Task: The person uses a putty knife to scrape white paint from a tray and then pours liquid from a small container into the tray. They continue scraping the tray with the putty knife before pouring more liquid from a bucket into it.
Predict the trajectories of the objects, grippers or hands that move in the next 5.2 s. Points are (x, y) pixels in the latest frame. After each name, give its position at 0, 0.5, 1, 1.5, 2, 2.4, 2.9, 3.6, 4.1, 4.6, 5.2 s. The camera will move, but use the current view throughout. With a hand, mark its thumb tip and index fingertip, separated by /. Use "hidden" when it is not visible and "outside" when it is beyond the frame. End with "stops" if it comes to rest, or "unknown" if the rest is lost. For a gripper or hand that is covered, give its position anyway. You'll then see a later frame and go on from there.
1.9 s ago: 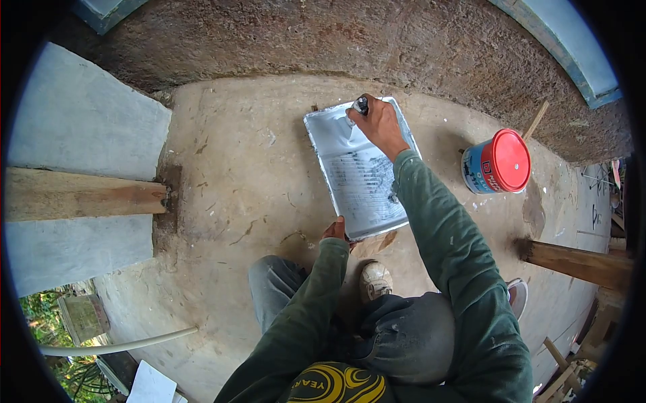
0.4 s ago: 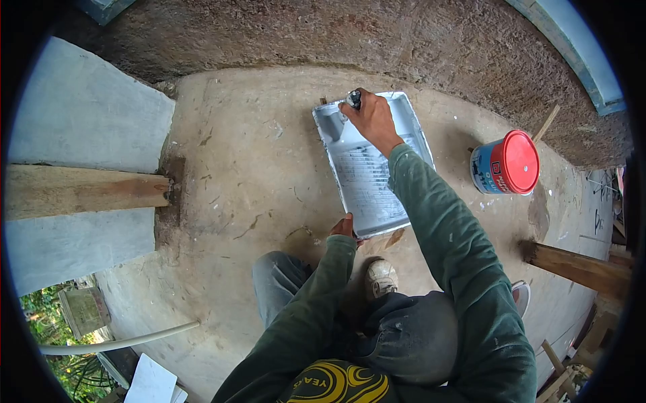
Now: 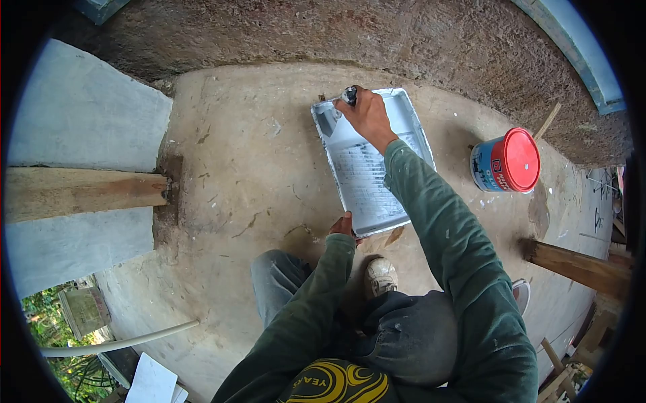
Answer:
putty knife with black handle: (341, 106) (339, 104) (342, 104) (413, 89) (411, 93) (381, 96) (343, 102) (335, 106) (414, 90) (391, 94) (346, 100)
right hand: (339, 103)/(353, 104) (335, 102)/(350, 102) (339, 102)/(354, 100) (406, 84)/(420, 82) (406, 89)/(418, 87) (379, 91)/(393, 92) (339, 100)/(353, 97) (333, 101)/(347, 100) (410, 83)/(422, 78) (385, 91)/(396, 81) (343, 96)/(357, 92)

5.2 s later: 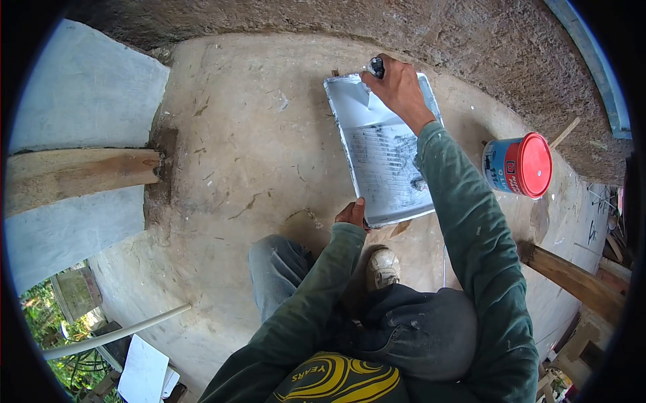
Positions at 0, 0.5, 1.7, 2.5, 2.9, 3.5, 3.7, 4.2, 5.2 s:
putty knife with black handle: (368, 79) (348, 80) (418, 72) (364, 80) (354, 82) (438, 79) (434, 82) (397, 81) (353, 82)
right hand: (366, 75)/(381, 71) (344, 78)/(362, 77) (414, 72)/(423, 60) (359, 76)/(374, 69) (349, 76)/(365, 81) (433, 71)/(445, 66) (428, 76)/(439, 71) (393, 74)/(408, 73) (348, 76)/(363, 81)

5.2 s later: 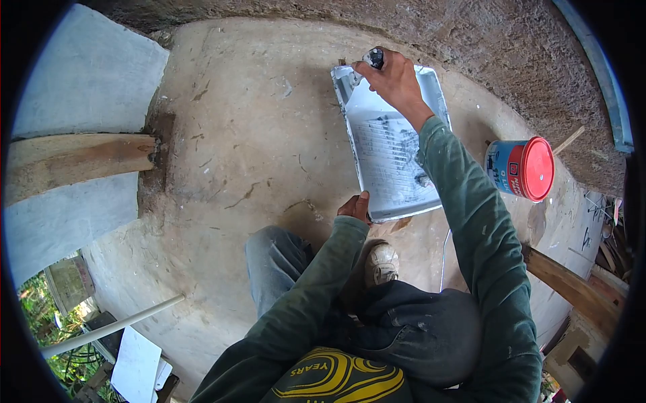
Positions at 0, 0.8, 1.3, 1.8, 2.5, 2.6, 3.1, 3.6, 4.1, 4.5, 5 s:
putty knife with black handle: (361, 73) (445, 131) (438, 150) (435, 158) stops
small clear plastic container: hidden hidden (506, 310) (506, 310) (487, 302) (488, 303) (492, 304) (489, 306) (521, 296) (504, 206) (460, 117)
left hand: (364, 190)/(368, 200) (354, 191)/(364, 198) (347, 197)/(353, 203) (337, 198)/(341, 201) (327, 199)/(329, 198) (326, 197)/(329, 197) (325, 196)/(327, 196) (329, 196)/(333, 198) (338, 203)/(340, 204) (337, 206)/(339, 205) (342, 206)/(345, 207)
right hand: (359, 65)/(374, 71) (460, 150)/(464, 135) (455, 180)/(458, 163) (477, 232)/(484, 216) (488, 310)/(487, 313) (490, 314)/(491, 315) (496, 318)/(502, 313) (492, 322)/(492, 322) (527, 312)/(524, 312) (520, 221)/(520, 218) (491, 113)/(492, 106)

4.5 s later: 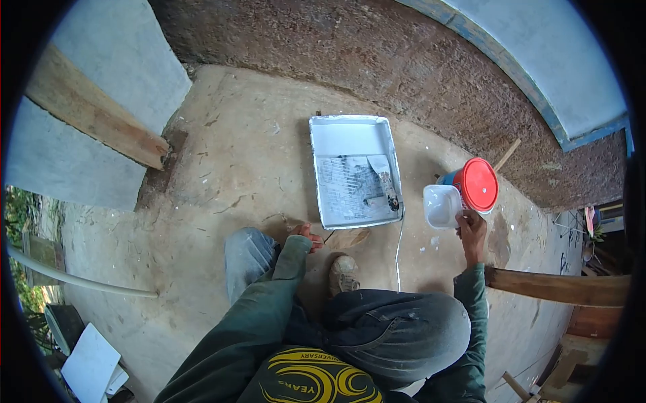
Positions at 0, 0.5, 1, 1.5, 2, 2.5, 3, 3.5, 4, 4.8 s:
small clear plastic container: (442, 206) (393, 139) (387, 118) (383, 110) (452, 201) (471, 324) (459, 321) (478, 316) (426, 186) (385, 119)
right hand: (459, 216)/(461, 216) (418, 134)/(419, 130) (410, 109)/(411, 102) (404, 98)/(403, 92) (470, 213)/(469, 215) (485, 332)/(489, 329) (470, 325)/(470, 323) (490, 325)/(489, 325) (445, 194)/(446, 194) (407, 110)/(408, 110)

